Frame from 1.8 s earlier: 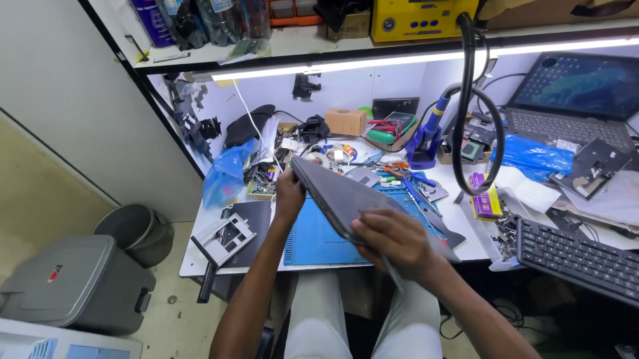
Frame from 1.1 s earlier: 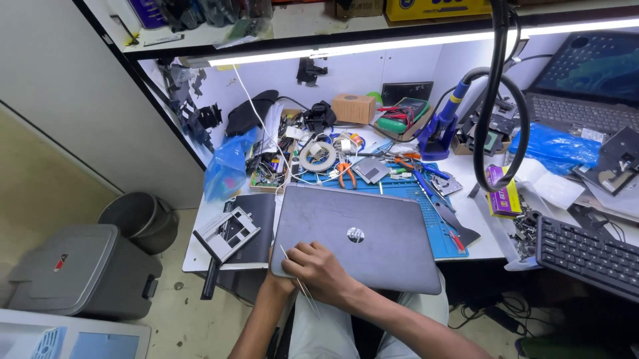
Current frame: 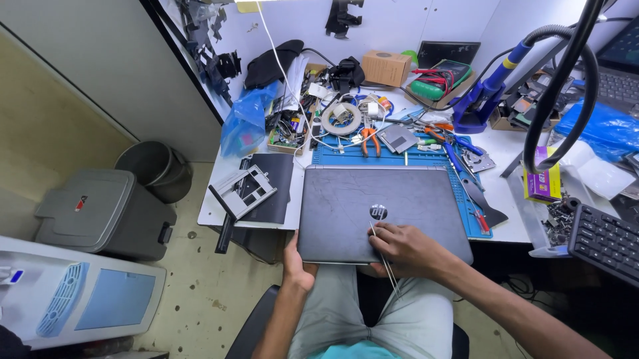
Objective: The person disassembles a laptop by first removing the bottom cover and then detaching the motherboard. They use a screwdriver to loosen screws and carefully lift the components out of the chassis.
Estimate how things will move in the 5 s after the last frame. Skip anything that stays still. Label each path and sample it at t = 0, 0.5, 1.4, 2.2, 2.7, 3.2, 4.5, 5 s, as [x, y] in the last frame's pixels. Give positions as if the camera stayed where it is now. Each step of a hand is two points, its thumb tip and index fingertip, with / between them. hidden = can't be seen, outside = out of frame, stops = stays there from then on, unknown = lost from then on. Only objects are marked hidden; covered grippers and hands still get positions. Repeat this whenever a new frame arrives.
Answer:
gray HP laptop: [381, 215] [382, 207] [381, 173] [388, 172] [382, 179] stops
silver palm rest cover: hidden [382, 227] [383, 217] [389, 208] [382, 218] stops
metal tweezers: [385, 262] [415, 206] [477, 131] [470, 192] [462, 192] [461, 211] stops
left hand: [299, 229]/[310, 228] [298, 224]/[315, 231] [301, 221]/[299, 241] [338, 223]/[334, 225] [403, 273]/[401, 228] [398, 270]/[395, 224] [396, 267]/[395, 229] [400, 263]/[397, 230]
right hand: [372, 264]/[373, 243] [386, 195]/[396, 185] [444, 99]/[445, 87] [473, 200]/[482, 204] [458, 212]/[469, 209] [422, 275]/[421, 223] [421, 276]/[421, 229] [424, 266]/[426, 233]

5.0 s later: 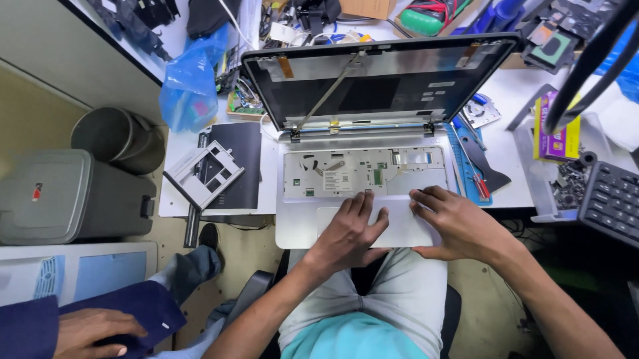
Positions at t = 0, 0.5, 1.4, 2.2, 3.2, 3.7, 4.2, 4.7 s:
left hand: [388, 247]/[384, 213] [394, 249]/[383, 214] [404, 239]/[397, 209] [417, 252]/[412, 219] [420, 253]/[411, 219] [423, 256]/[413, 216] [422, 254]/[413, 218] [414, 254]/[411, 222]
right hand: [415, 248]/[417, 210] [408, 231]/[412, 210] [415, 252]/[412, 211] [423, 256]/[426, 218] [432, 257]/[421, 251] [422, 249]/[423, 245] [423, 249]/[429, 240] [435, 250]/[451, 230]

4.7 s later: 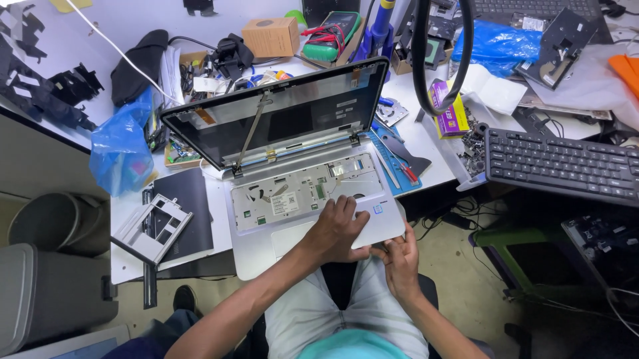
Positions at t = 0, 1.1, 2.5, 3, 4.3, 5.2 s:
left hand: [369, 248]/[357, 218] [369, 246]/[357, 219] [398, 243]/[407, 236] [403, 248]/[401, 237] [409, 242]/[382, 206] [395, 243]/[385, 213]
right hand: [388, 239]/[398, 217] [407, 233]/[402, 219] [404, 238]/[404, 221] [403, 238]/[406, 232] [404, 232]/[404, 219] [406, 236]/[403, 219]

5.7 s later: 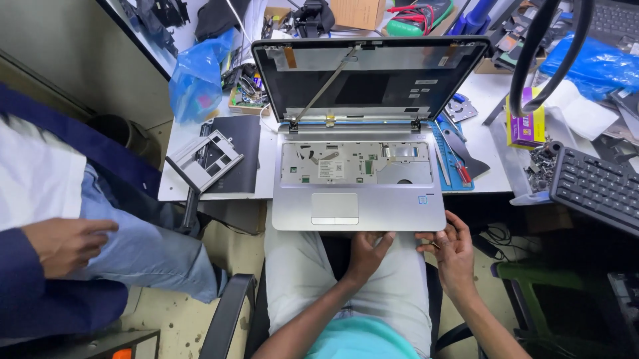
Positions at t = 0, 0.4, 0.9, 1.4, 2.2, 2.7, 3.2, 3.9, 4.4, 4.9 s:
gray HP laptop: [357, 138] [360, 137] [359, 138] [359, 136] [357, 138] [359, 137] [357, 129] [355, 116] [357, 117] [364, 120]
silver palm rest cover: [357, 181] [359, 180] [359, 183] [360, 182] [358, 184] [359, 183] [357, 177] [353, 156] [352, 158] [361, 164]
left hand: [393, 233]/[387, 217] [399, 233]/[389, 222] [394, 230]/[382, 218] [371, 232]/[363, 217] [342, 230]/[335, 213] [356, 234]/[348, 211] [363, 223]/[343, 197] [370, 186]/[328, 166] [364, 186]/[327, 171] [392, 201]/[362, 180]
right hand: [439, 232]/[446, 213] [427, 236]/[457, 209] [400, 238]/[384, 198] [396, 237]/[383, 193] [386, 239]/[376, 197] [384, 238]/[376, 196] [391, 227]/[384, 187] [413, 191]/[398, 173] [402, 193]/[388, 170] [399, 202]/[391, 183]

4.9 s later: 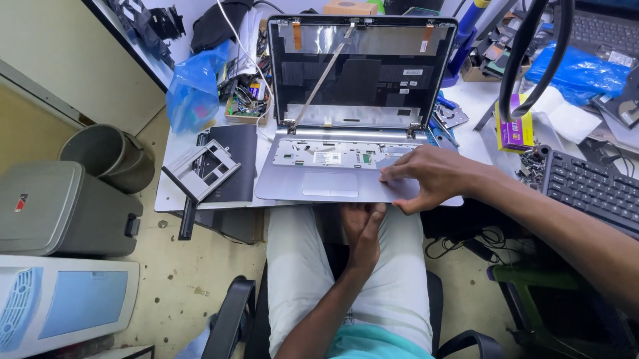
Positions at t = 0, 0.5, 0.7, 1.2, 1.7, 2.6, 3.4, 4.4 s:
gray HP laptop: [357, 125] [355, 129] [355, 129] [357, 131] [357, 144] [354, 141] [355, 145] [356, 137]
silver palm rest cover: [355, 168] [354, 174] [354, 175] [355, 177] [352, 164] [350, 184] [350, 188] [352, 189]
left hand: [386, 204]/[356, 183] [388, 210]/[367, 195] [381, 220]/[367, 208] [367, 219]/[345, 200] [353, 225]/[328, 205] [247, 202]/[261, 212] [282, 124]/[273, 148] [276, 130]/[275, 148]
right hand: [393, 204]/[385, 185] [392, 218]/[388, 194] [391, 222]/[386, 196] [393, 223]/[384, 196] [394, 196]/[387, 181] [388, 220]/[379, 210] [451, 151]/[453, 137] [449, 85]/[433, 110]

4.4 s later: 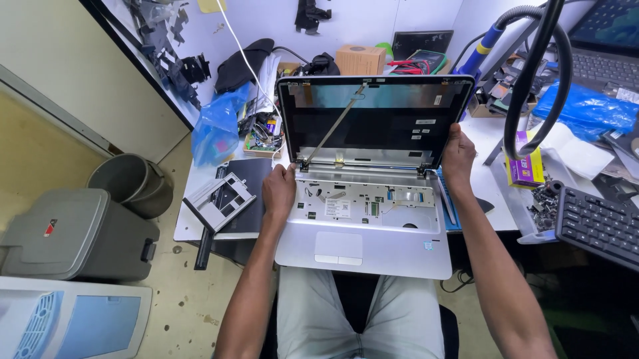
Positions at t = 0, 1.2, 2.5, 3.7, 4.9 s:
silver palm rest cover: [364, 221] [365, 225] [373, 233] [272, 246] [256, 141]
left hand: [292, 164]/[290, 181] [289, 165]/[290, 182] [290, 164]/[296, 161] [234, 144]/[258, 144] [265, 230]/[272, 177]
right hand: [457, 124]/[443, 146] [433, 178]/[435, 176] [472, 196]/[463, 166] [364, 261]/[365, 241] [245, 246]/[238, 248]

